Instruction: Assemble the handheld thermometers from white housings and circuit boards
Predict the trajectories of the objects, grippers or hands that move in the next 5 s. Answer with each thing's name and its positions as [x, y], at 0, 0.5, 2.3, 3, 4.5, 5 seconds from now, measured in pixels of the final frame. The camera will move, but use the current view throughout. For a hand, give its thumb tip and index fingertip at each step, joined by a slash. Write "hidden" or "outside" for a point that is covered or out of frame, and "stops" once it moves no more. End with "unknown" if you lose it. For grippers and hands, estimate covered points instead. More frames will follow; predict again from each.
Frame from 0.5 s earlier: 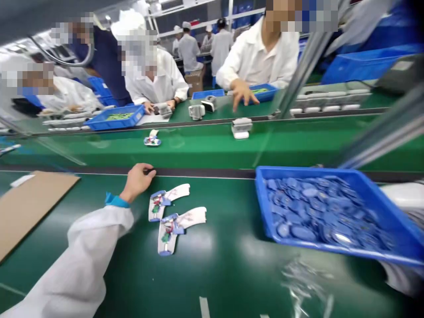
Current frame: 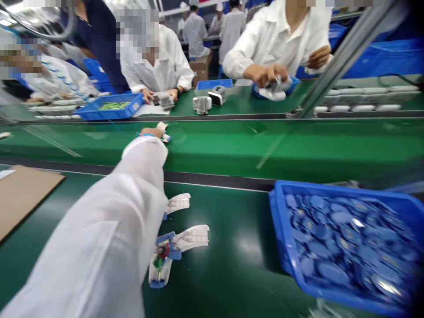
thermometer body with circuit board: [163, 172] hidden hidden hidden outside hidden

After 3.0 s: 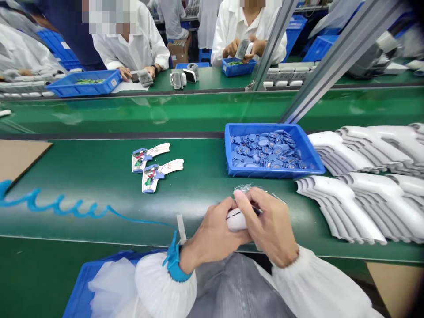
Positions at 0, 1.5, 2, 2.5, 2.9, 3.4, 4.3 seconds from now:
thermometer body with circuit board: [238, 216] [206, 190] [229, 193] [224, 193] [225, 193] [227, 196] [198, 213]
white housing shell: [237, 221] [204, 188] [227, 192] [222, 191] [223, 191] [226, 194] [198, 215]
blue oval cap: hidden [255, 158] [251, 172] [245, 187] [237, 189] [241, 194] hidden
left hand: [253, 233]/[247, 221] [214, 193]/[205, 193] [230, 195]/[225, 194] [230, 198]/[228, 192] [228, 199]/[228, 197] [227, 198]/[221, 200] [186, 180]/[185, 204]
right hand: [241, 200]/[248, 214] [255, 155]/[249, 151] [237, 189]/[222, 180] [244, 191]/[233, 178] [236, 190]/[225, 176] [238, 194]/[230, 189] [208, 218]/[208, 223]

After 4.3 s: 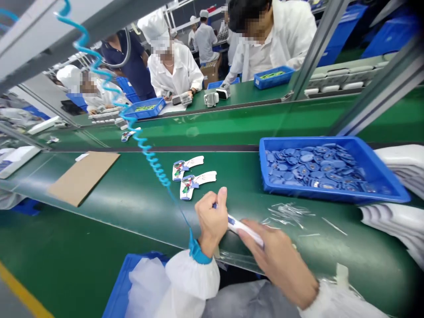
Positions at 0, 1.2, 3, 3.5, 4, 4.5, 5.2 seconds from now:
thermometer body with circuit board: [235, 225] [405, 128] stops
white housing shell: [235, 227] [405, 126] stops
thermometer body with circuit board: [129, 134] [129, 134] [129, 134] [180, 128] [193, 128] [293, 235] [294, 231]
right hand: [244, 233]/[243, 238] [302, 217]/[302, 210] [320, 209]/[316, 210] unknown

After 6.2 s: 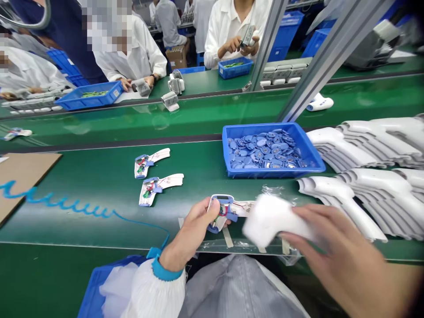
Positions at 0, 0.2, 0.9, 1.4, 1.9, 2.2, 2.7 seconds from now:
thermometer body with circuit board: [227, 211] [228, 207] [221, 213] [216, 217] [210, 201] [193, 206] [211, 194]
white housing shell: [277, 221] [235, 224] [225, 221] [218, 219] [212, 204] [193, 206] [210, 193]
blue oval cap: hidden hidden hidden hidden hidden [233, 153] [226, 170]
left hand: [219, 200]/[229, 206] [220, 204]/[228, 206] [224, 233]/[229, 228] [225, 227]/[217, 222] [199, 208]/[205, 199] [204, 199]/[198, 200] [218, 197]/[211, 196]
right hand: [280, 233]/[282, 214] [247, 227]/[246, 213] [203, 195]/[217, 217] [212, 187]/[218, 209] [241, 154]/[243, 153] [234, 156]/[234, 152] [233, 170]/[226, 171]

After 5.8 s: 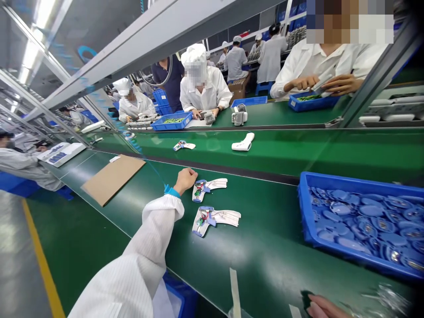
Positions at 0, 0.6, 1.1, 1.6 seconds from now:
thermometer body with circuit board: [184, 146] [202, 151] [233, 160] outside

